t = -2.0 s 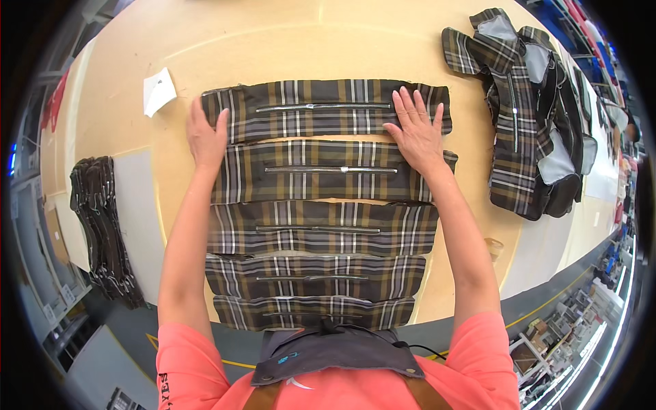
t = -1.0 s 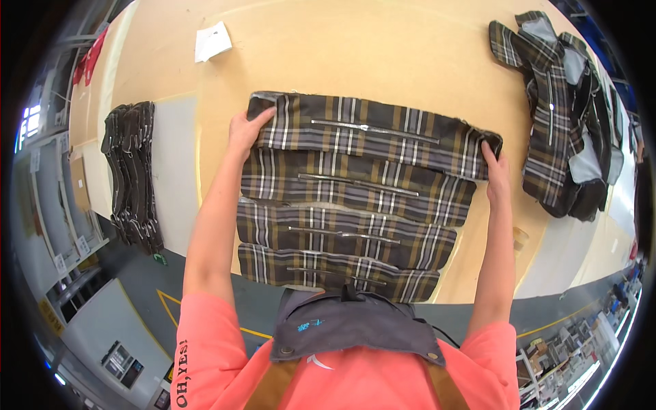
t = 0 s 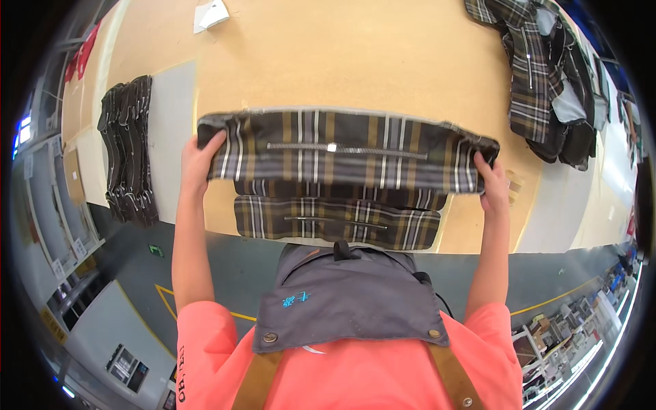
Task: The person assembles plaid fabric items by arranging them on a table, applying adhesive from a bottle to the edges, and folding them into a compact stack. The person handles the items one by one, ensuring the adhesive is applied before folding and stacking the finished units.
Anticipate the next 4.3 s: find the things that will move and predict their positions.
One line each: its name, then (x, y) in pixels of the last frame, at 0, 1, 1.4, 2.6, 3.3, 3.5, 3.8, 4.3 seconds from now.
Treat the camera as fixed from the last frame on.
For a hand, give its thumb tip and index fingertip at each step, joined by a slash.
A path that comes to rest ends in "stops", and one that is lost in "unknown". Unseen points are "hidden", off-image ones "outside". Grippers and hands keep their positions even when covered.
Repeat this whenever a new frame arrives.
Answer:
stack of plaid and black zippered panels: (343, 151) (332, 224) (342, 216) (262, 288) hidden (338, 2) (404, 300) (210, 171)
left hand: (224, 133)/(222, 132) (233, 203)/(229, 193) (237, 194)/(217, 180) (243, 340)/(179, 325) (277, 213)/(188, 196) (270, 210)/(171, 212) (282, 277)/(183, 260) (205, 266)/(199, 246)
right hand: (476, 153)/(472, 147) (435, 224)/(436, 218) (419, 221)/(433, 204) (277, 358)/(186, 355) unknown

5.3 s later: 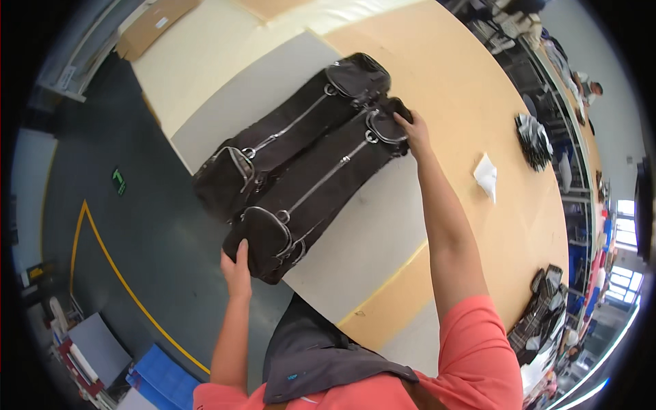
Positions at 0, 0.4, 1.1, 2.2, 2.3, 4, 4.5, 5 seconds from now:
stack of plaid and black zippered panels: (323, 184) (322, 170) (307, 149) stops
plaid zippered panel with grey-lined ends: (533, 318) (533, 318) (537, 312) (506, 289) (506, 289) (493, 339) (410, 348) (418, 355)
left hand: (242, 241)/(237, 234) (216, 249)/(204, 243) (421, 319)/(418, 302) (434, 303)/(440, 289) (434, 304)/(440, 290) (427, 310)/(432, 305) (375, 312)/(374, 299) (376, 316)/(376, 309)
right hand: (393, 114)/(400, 114) (404, 119)/(422, 112) (528, 306)/(542, 310) (525, 274)/(530, 269) (528, 275)/(534, 270) unknown

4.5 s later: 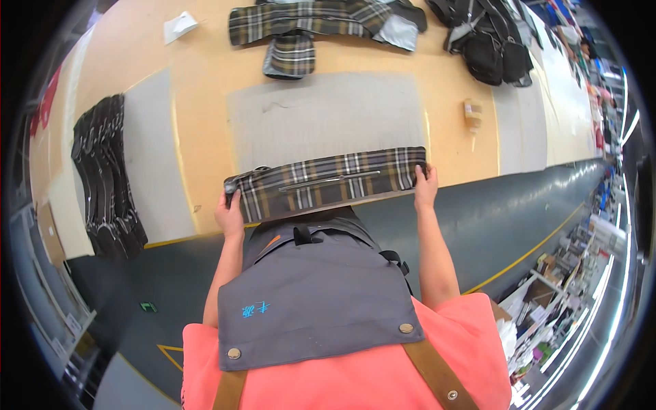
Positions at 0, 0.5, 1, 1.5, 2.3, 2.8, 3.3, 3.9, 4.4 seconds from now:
plaid zippered panel with grey-lined ends: (318, 18) (318, 18) (318, 18) (311, 32) (380, 43) (370, 121) (324, 133) (312, 136) (323, 130)
left hand: (237, 192)/(228, 184) (226, 198)/(220, 193) (317, 186)/(310, 176) (312, 176)/(306, 170) (249, 38)/(270, 32) (306, 110)/(276, 104) (233, 144)/(221, 134) (231, 155)/(225, 152) (322, 138)/(311, 132)
right hand: (418, 165)/(424, 160) (422, 167)/(426, 167) (339, 170)/(341, 163) (402, 45)/(417, 48) (550, 59)/(541, 48) (468, 119)/(466, 114) (424, 120)/(423, 114) (346, 134)/(349, 125) (340, 141)/(341, 133)

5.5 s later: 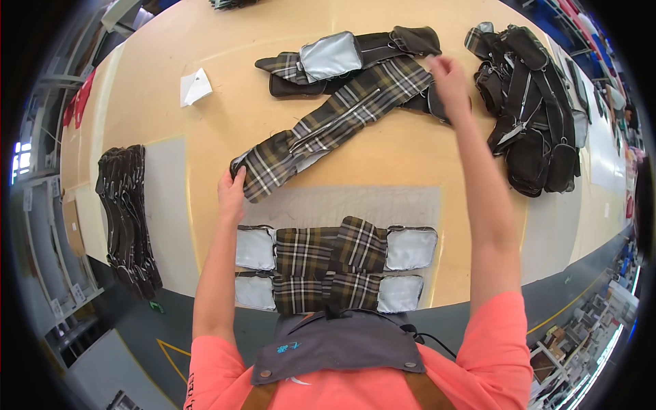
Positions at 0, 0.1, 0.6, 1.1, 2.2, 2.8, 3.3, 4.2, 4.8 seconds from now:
plaid zippered panel with grey-lined ends: (333, 123) (331, 124) (325, 162) (336, 203) stops
plaid zippered panel with grey-lined ends: (395, 94) (395, 94) (395, 94) (395, 94) (374, 90) (376, 65) (343, 147) (345, 151) (339, 151)
left hand: (242, 167)/(245, 163) (241, 170)/(244, 165) (228, 184)/(231, 178) (238, 194)/(232, 181) (319, 198)/(312, 184) (346, 106)/(330, 86) (262, 152)/(273, 128) (240, 157)/(231, 156) (338, 164)/(327, 144)
right hand: (427, 57)/(439, 56) (410, 76)/(431, 71) (440, 133)/(442, 135) (441, 191)/(449, 185) (436, 124)/(442, 107) (470, 48)/(454, 44) (447, 123)/(435, 116) (429, 154)/(424, 154) (403, 160)/(410, 151)

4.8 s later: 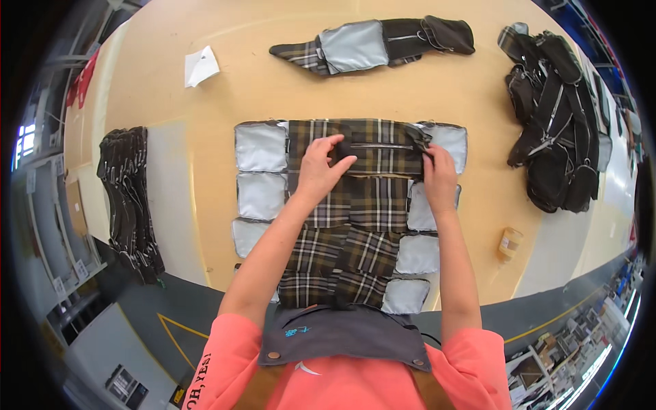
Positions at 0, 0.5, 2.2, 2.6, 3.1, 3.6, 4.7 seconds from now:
plaid zippered panel with grey-lined ends: (376, 44) (376, 44) (377, 69) (338, 94) (337, 93) (338, 91) (352, 93)
amber glue squeeze bottle: (508, 244) (508, 244) (508, 244) (508, 244) (508, 244) (508, 244) (529, 188)
left hand: (351, 159)/(340, 136) (341, 143)/(334, 126) (291, 91)/(287, 72) (255, 94)/(253, 80) (278, 102)/(257, 91) (324, 107)/(315, 91) (382, 121)/(389, 96)
right hand: (420, 159)/(428, 150) (379, 137)/(384, 125) (547, 40)/(534, 29) (456, 78)/(457, 73) (377, 105)/(381, 93) (391, 94)/(394, 87) (546, 199)/(538, 178)

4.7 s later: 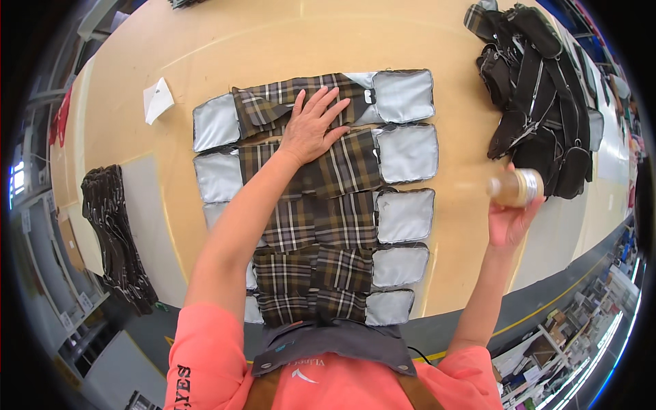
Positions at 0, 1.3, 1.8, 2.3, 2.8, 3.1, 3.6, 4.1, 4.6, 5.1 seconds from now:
amber glue squeeze bottle: (516, 188) (431, 98) (425, 89) (429, 100) (503, 160) (451, 167) (436, 167) (436, 169) (486, 183) (434, 228)
right hand: (536, 197)/(526, 173) (441, 102)/(453, 89) (432, 94)/(448, 83) (438, 103)/(449, 92) (529, 174)/(508, 149) (460, 177)/(471, 158) (439, 178)/(459, 156) (437, 178)/(458, 156) (509, 195)/(485, 168) (436, 239)/(455, 215)

